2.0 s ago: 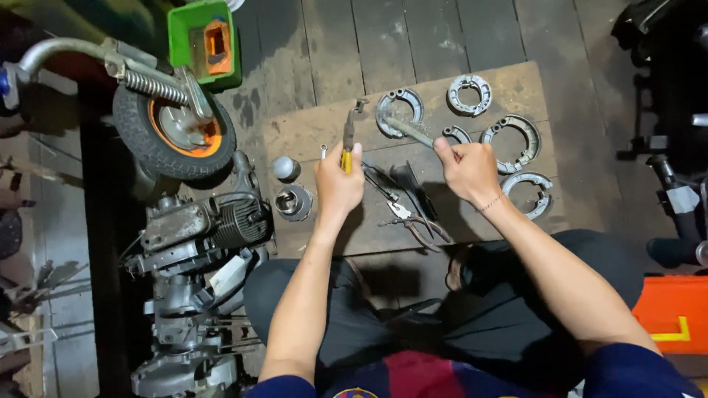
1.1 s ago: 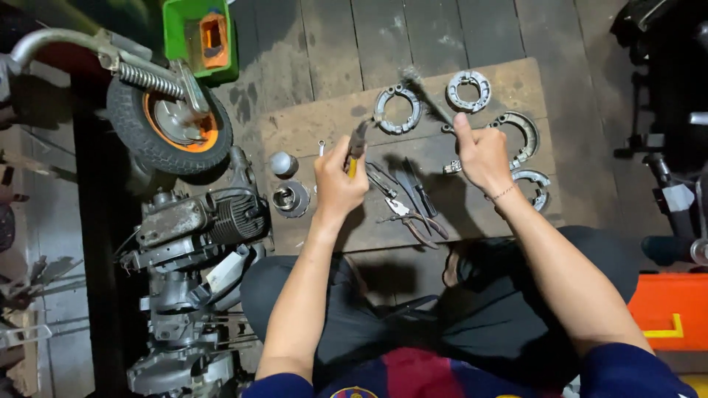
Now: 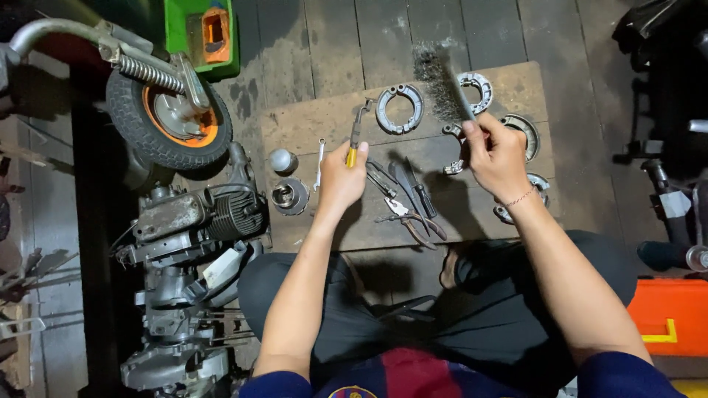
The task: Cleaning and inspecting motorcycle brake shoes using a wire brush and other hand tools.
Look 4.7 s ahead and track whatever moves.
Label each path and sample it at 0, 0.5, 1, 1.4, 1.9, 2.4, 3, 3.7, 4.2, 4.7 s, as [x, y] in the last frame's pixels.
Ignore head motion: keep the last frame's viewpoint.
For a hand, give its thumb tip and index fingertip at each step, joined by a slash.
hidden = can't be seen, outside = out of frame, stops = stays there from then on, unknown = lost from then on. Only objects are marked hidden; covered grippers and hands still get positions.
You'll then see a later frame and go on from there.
wire brush with red handle: [462, 105] [454, 112] [466, 125] [473, 122] [428, 144] [420, 156] [424, 165] [407, 164] stops
yellow-handled pliers: [353, 148] [357, 154] [363, 162] [347, 152] [315, 135] [315, 135] [322, 138] [354, 151] [369, 163] [370, 165]
small bent metal spring clip: [365, 106] [382, 121] [395, 136] [355, 118] [307, 97] [299, 101] [316, 102] [370, 117] [404, 139] [402, 142]
left hand: [363, 145]/[364, 161] [366, 150]/[367, 151] [370, 163]/[362, 168] [351, 147]/[349, 151] [323, 118]/[334, 130] [321, 119]/[341, 135] [334, 123]/[340, 134] [366, 148]/[355, 138] [374, 162]/[369, 147] [376, 162]/[373, 155]
right hand: [469, 120]/[472, 142] [479, 116]/[493, 153] [490, 124]/[498, 158] [502, 113]/[501, 149] [436, 152]/[455, 149] [426, 164]/[439, 152] [392, 161]/[390, 160] [404, 127]/[412, 115] [415, 137]/[416, 126] [414, 140]/[420, 113]

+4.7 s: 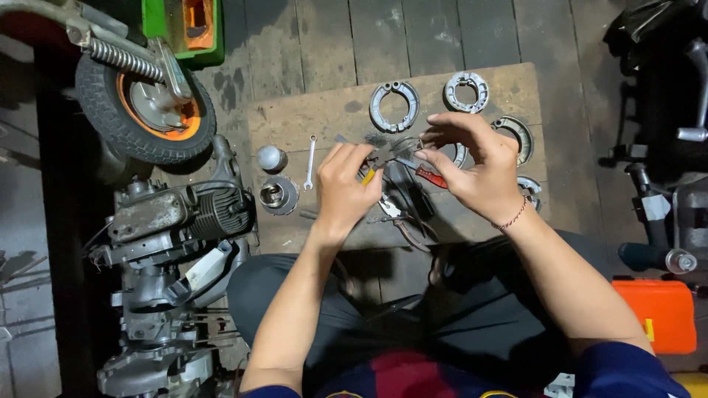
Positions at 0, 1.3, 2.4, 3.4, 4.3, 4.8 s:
wire brush with red handle: [412, 166] [407, 159] [481, 105] [452, 136] [455, 141] [465, 134]
yellow-handled pliers: [371, 167] [346, 167] [345, 169] stops
small bent metal spring clip: [407, 145] [375, 155] [377, 167] [379, 157] stops
left hand: [377, 164]/[374, 156] [363, 145]/[349, 167] [360, 144]/[340, 168] [352, 159]/[344, 170] [355, 153]/[347, 170] [356, 151]/[347, 173]
right hand: [421, 144]/[430, 117] [435, 177]/[435, 160] [480, 134]/[486, 134] [482, 120]/[489, 144] stops

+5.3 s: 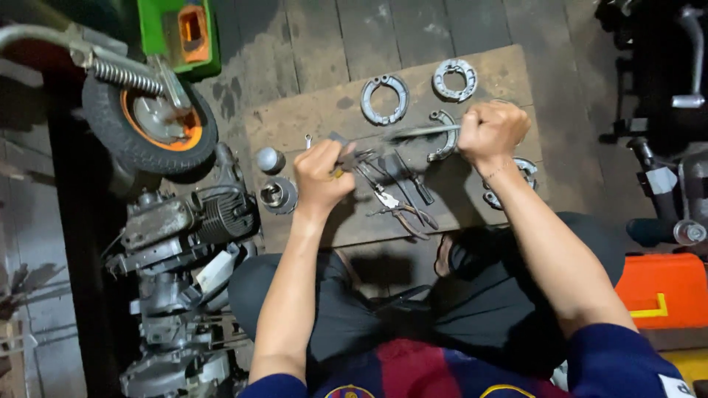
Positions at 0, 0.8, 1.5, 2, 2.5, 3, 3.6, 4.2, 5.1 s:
wire brush with red handle: [437, 130] [447, 135] [442, 145] [436, 129] [440, 139] [441, 126] [446, 133] [438, 132] [446, 133]
left hand: [348, 148]/[339, 172] [349, 154]/[342, 172] [353, 150]/[342, 172] [349, 153]/[339, 173] [348, 153]/[339, 172] [348, 154]/[340, 172] [348, 168]/[343, 173] [343, 160]/[336, 173] [346, 163]/[340, 173]

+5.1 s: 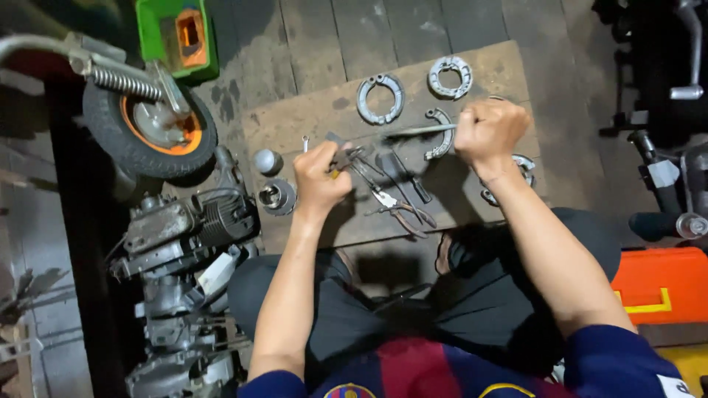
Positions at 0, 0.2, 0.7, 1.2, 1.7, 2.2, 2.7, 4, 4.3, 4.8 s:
wire brush with red handle: [440, 128] [448, 123] [441, 115] [450, 126] [434, 127] [448, 119] [439, 123] [439, 126] [440, 128] [477, 106]
right hand: [468, 111]/[471, 130] [473, 109]/[475, 130] [475, 104]/[479, 124] [470, 108]/[473, 131] [470, 110]/[476, 128] [471, 107]/[475, 130] [472, 108]/[477, 129] [478, 106]/[481, 122] [478, 108]/[484, 124] [484, 103]/[492, 128]

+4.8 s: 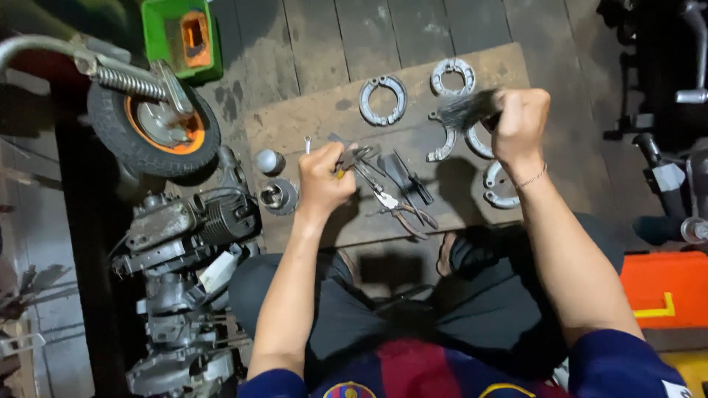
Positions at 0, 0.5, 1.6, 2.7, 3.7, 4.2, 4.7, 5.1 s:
wire brush with red handle: [487, 105] [461, 115] [483, 116] [449, 127] [456, 126] [452, 125] [483, 99] [452, 131]
right hand: [494, 102]/[502, 128] [495, 102]/[504, 122] [497, 104]/[502, 131] [484, 111]/[491, 125] [492, 106]/[500, 127] [490, 105]/[497, 125] [490, 105]/[492, 130] [483, 114]/[488, 134]

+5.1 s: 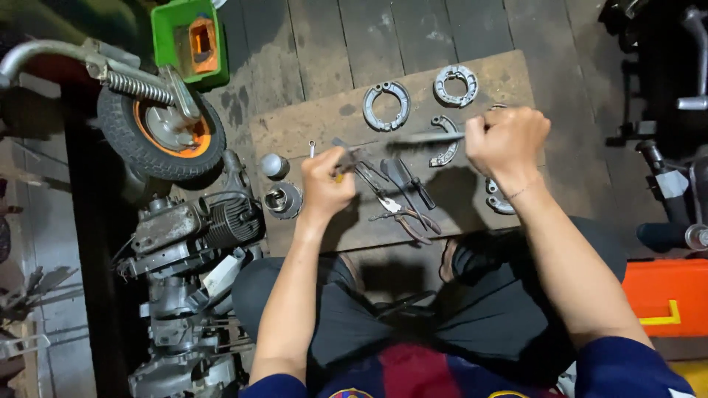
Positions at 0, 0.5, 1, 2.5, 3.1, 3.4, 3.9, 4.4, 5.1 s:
wire brush with red handle: [454, 136] [461, 122] [450, 139] [479, 122] [478, 118] [457, 129] [474, 117] [531, 87] [408, 147]
yellow-handled pliers: [341, 170] [339, 172] [344, 170] [345, 172] [342, 171] [340, 171] [339, 174] [341, 177] [333, 150]
small bent metal spring clip: [357, 153] [363, 153] [369, 153] [371, 157] [367, 154] [363, 152] [364, 159] [371, 172] [338, 115]
left hand: [344, 169]/[343, 175] [345, 170]/[343, 176] [347, 174]/[344, 177] [347, 174]/[344, 178] [345, 172]/[342, 178] [347, 175]/[342, 177] [344, 165]/[340, 177] [348, 154]/[333, 179] [344, 147]/[344, 173]
right hand: [483, 119]/[489, 138] [493, 112]/[487, 132] [489, 122]/[496, 139] [490, 115]/[495, 138] [502, 112]/[504, 130] [489, 117]/[492, 137] [507, 109]/[508, 137] [533, 85]/[520, 112] [409, 147]/[443, 159]

